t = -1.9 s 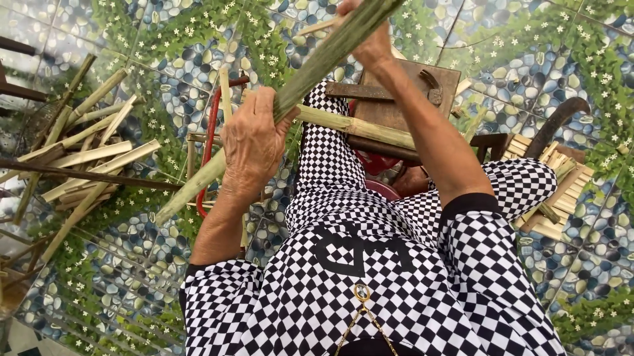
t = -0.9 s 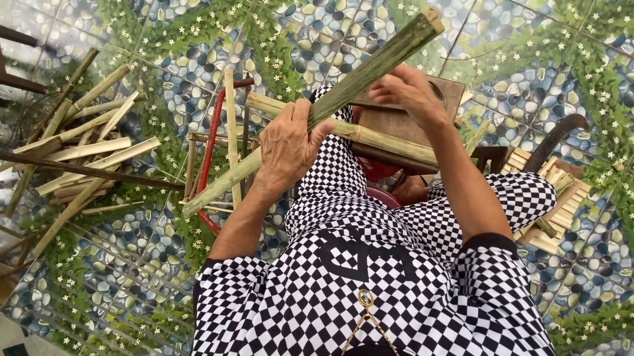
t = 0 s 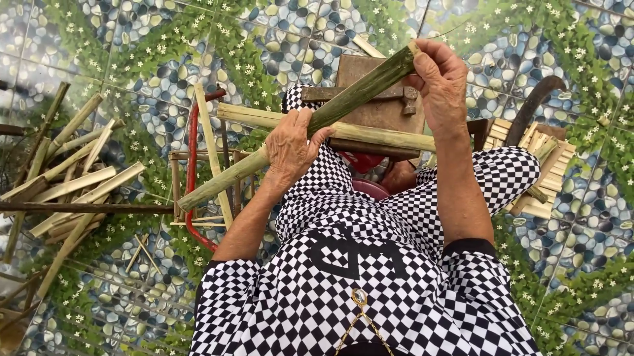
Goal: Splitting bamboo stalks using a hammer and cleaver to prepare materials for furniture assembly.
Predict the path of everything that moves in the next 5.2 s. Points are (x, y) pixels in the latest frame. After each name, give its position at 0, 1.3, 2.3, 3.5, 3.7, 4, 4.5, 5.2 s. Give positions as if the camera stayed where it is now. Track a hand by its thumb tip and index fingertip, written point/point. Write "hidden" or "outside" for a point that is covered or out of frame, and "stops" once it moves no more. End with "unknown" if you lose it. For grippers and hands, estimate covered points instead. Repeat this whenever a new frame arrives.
green split bamboo slat: (302, 127) (282, 121) (309, 58) (328, 69) (351, 75) (386, 82) (394, 88) (326, 84)
claw hammer: (365, 95) (400, 30) (433, 86) (424, 140) (421, 145) (417, 150) (408, 154) (461, 139)
left hand: (331, 126)/(310, 120) (310, 118)/(290, 112) (359, 40)/(352, 47) (385, 50)/(373, 63) (421, 67)/(396, 72) (429, 97)/(422, 85) (433, 100)/(426, 89) (389, 82)/(370, 84)
right hand: (418, 55)/(414, 43) (405, 54)/(399, 37) (414, 83)/(420, 81) (427, 169)/(429, 158) (414, 174)/(419, 162) (407, 180)/(416, 167) (395, 212)/(400, 162) (438, 161)/(443, 155)

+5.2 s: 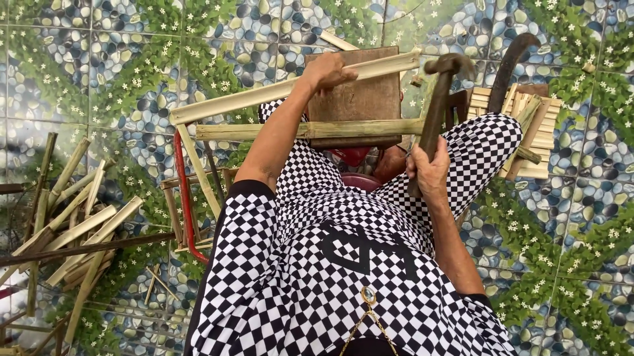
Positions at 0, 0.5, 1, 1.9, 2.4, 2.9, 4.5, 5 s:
green split bamboo slat: (295, 88) (296, 88) (297, 92) (303, 90) (280, 74) (278, 92) (305, 110) (316, 113)
claw hammer: (434, 119) (424, 97) (421, 94) (434, 89) (418, 115) (429, 63) (473, 48) (486, 48)
left hand: (357, 74)/(338, 80) (356, 73)/(332, 82) (355, 77)/(338, 89) (355, 75)/(342, 86) (324, 62)/(314, 59) (317, 66)/(307, 79) (333, 102)/(321, 92) (341, 106)/(332, 101)
right hand: (416, 145)/(421, 138) (413, 122)/(418, 112) (407, 120)/(411, 116) (419, 123)/(429, 105) (421, 142)/(423, 101) (461, 44)/(420, 65) outside unknown

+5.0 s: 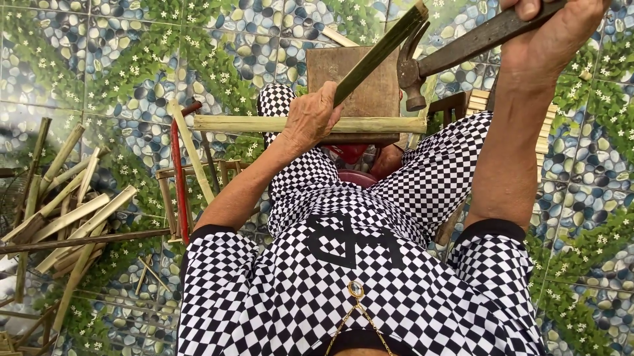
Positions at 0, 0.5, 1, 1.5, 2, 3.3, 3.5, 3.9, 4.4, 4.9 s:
green split bamboo slat: (317, 107) (330, 116) (353, 127) (357, 138) (283, 86) (328, 89) (329, 87) (305, 85) (290, 91) (294, 67)
claw hammer: (488, 48) (501, 48) (516, 49) (487, 55) (453, 69) (394, 94) (392, 95) (395, 94) (392, 89) (425, 54)
left hand: (341, 101)/(333, 95) (346, 111)/(340, 104) (361, 123)/(366, 123) (366, 135)/(375, 135) (315, 71)/(318, 70) (348, 84)/(350, 88) (350, 81)/(345, 88) (329, 72)/(325, 85) (317, 75)/(316, 94) (333, 60)/(326, 25)

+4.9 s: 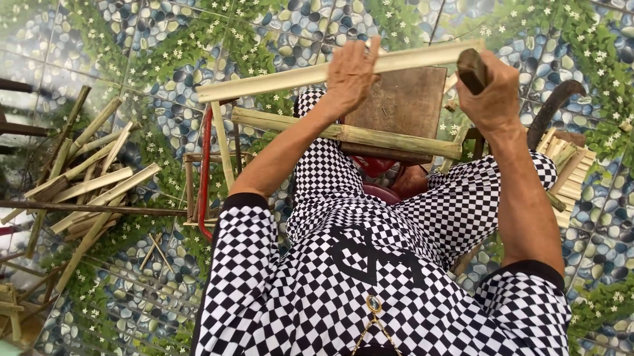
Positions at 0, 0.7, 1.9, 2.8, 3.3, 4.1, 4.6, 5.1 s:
green split bamboo slat: (342, 70) (305, 71) (211, 173) (238, 174) stops
claw hammer: (474, 77) (516, 92) (490, 100) (502, 113) (522, 124) (535, 129) (520, 125) (502, 144)
pale bamboo slat with crosspiece: (343, 133) (343, 133) (343, 133) (343, 133) (341, 130) (351, 105) (358, 119) (355, 123)
left hand: (376, 70)/(376, 34) (328, 53)/(329, 51) (214, 178)/(212, 171) (216, 113)/(215, 108) (344, 134)/(348, 123) (337, 105)/(335, 105) (321, 115)/(321, 112) (318, 108)/(319, 107)
right hand: (459, 67)/(466, 65) (493, 80)/(506, 76) (466, 94)/(470, 90) (478, 101)/(477, 100) (493, 108)/(493, 104) (509, 113)/(515, 108) (491, 107)/(494, 93) (465, 134)/(478, 105)

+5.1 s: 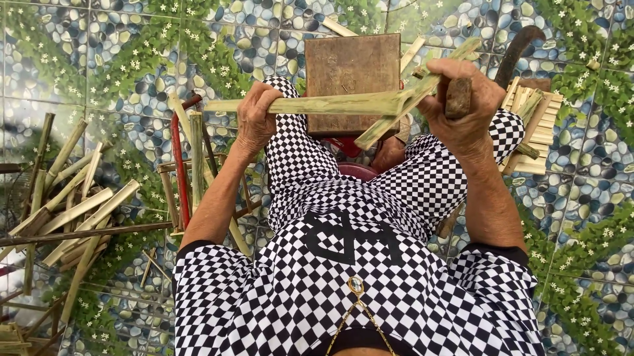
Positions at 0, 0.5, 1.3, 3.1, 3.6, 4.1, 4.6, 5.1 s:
claw hammer: (459, 101) (448, 108) (471, 76) (421, 143) (451, 121) (419, 120) (409, 123) (408, 106)
pale bamboo slat with crosspiece: (312, 105) (298, 94) (308, 79) (406, 1) (351, 25) (285, 55) (265, 79) (306, 91)
left hand: (278, 96)/(280, 94) (268, 77)/(272, 72) (278, 74)/(281, 73) outside unknown
right hand: (420, 97)/(431, 65) (410, 101)/(420, 68) (441, 67)/(448, 47) (402, 140)/(397, 127) (419, 112)/(421, 100) (380, 124)/(386, 99) (376, 113)/(382, 108) (371, 100)/(384, 101)

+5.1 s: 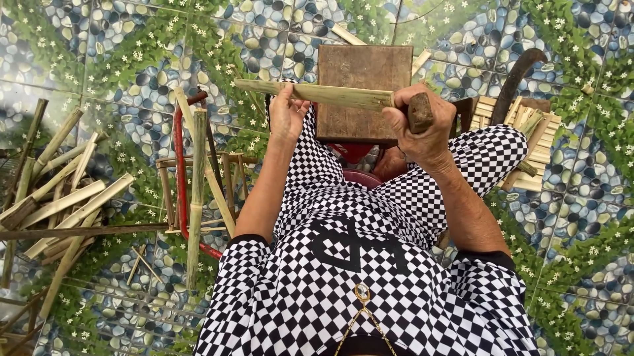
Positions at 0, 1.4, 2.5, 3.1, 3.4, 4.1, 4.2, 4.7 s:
claw hammer: (420, 115) (498, 97) (502, 96) (516, 96) (588, 79) (507, 108) (505, 107) (507, 102)
pale bamboo slat with crosspiece: (317, 93) (332, 86) (337, 86) (336, 92) (320, 102) (336, 101) (335, 102) (330, 112)
left hand: (289, 82)/(288, 87) (383, 81)/(373, 79) (385, 75)/(377, 73) (385, 83)/(377, 80) (363, 96)/(354, 89) (375, 92)/(366, 88) (375, 92)/(366, 90) (371, 101)/(363, 98)
right hand: (385, 106)/(396, 108) (584, 50)/(574, 36) (609, 59)/(602, 49) outside/(611, 81) outside (594, 84)/(569, 109) (601, 83)/(573, 104) (619, 87)/(599, 99)

